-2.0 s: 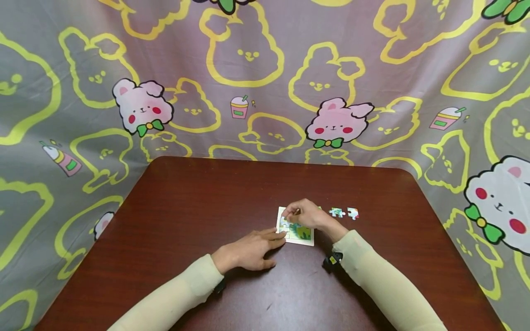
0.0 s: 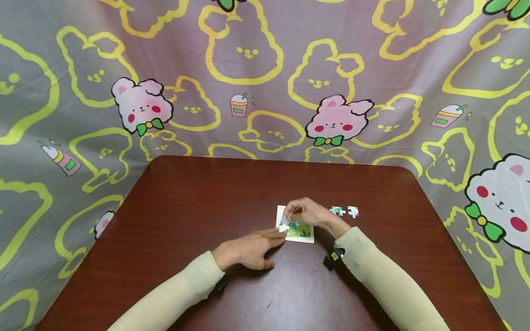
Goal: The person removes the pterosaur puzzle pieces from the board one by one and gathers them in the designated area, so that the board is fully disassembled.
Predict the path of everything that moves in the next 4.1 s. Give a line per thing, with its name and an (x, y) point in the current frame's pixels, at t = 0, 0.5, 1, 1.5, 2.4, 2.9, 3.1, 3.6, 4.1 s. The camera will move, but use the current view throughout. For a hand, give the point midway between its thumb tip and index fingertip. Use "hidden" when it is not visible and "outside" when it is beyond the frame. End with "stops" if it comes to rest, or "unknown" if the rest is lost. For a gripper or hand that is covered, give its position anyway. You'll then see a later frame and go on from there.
pale blue and white puzzle piece: (285, 222) (285, 222) (288, 218) (304, 218) (323, 226) stops
right hand: (286, 219) (286, 218) (288, 214) (302, 215) (322, 222) (324, 223) (323, 221) (305, 216) (297, 215)

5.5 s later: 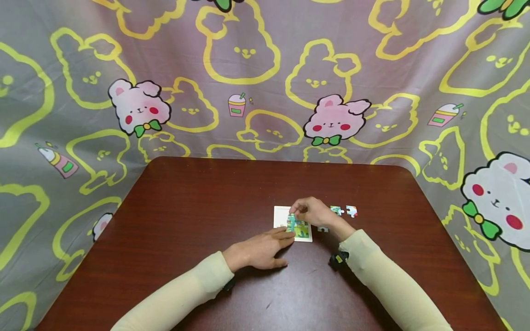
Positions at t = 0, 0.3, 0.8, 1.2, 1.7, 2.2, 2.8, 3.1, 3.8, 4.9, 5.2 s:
teal puzzle piece: (291, 222) (292, 221) (298, 218) (309, 218) (321, 219) (334, 223) (340, 226) stops
right hand: (293, 216) (293, 216) (299, 213) (311, 211) (322, 213) (336, 216) (341, 219) (339, 217) (318, 215) (302, 218) (301, 220)

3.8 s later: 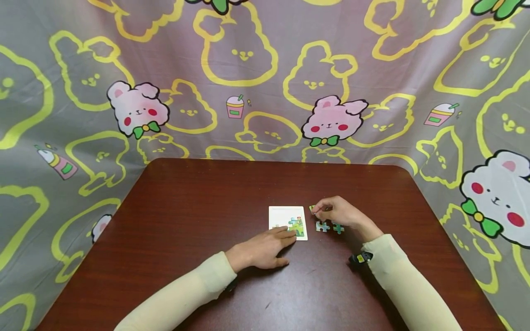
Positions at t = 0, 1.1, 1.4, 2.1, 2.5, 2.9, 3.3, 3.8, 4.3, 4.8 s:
blue and green puzzle piece with red spot: (296, 222) (296, 221) (296, 222) (296, 221) (297, 220) (302, 217) (308, 218) (317, 217) (329, 220) (344, 222)
right hand: (316, 215) (300, 218) (299, 220) (299, 219) (300, 216) (305, 214) (311, 215) (320, 215) (333, 216) (348, 219)

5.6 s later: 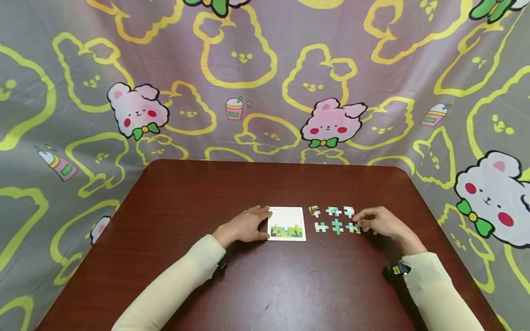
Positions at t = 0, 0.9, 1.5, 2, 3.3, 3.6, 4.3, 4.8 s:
right hand: (356, 223) (331, 219) (306, 218) (290, 224) (277, 229) (278, 229) (278, 228) (286, 225)

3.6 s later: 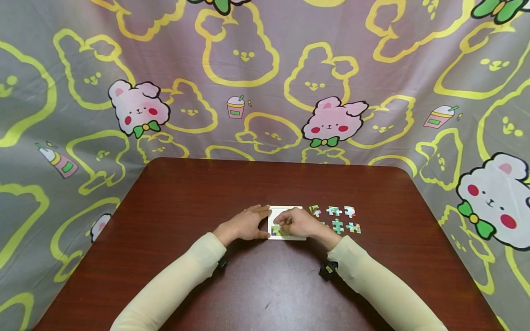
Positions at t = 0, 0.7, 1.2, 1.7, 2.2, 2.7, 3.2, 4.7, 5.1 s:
green and purple corner puzzle piece: (276, 231) (276, 230) (284, 228) (299, 229) (315, 236) (323, 242) stops
right hand: (278, 228) (278, 227) (287, 224) (302, 224) (317, 231) (325, 236) (326, 235) (290, 228) (288, 230)

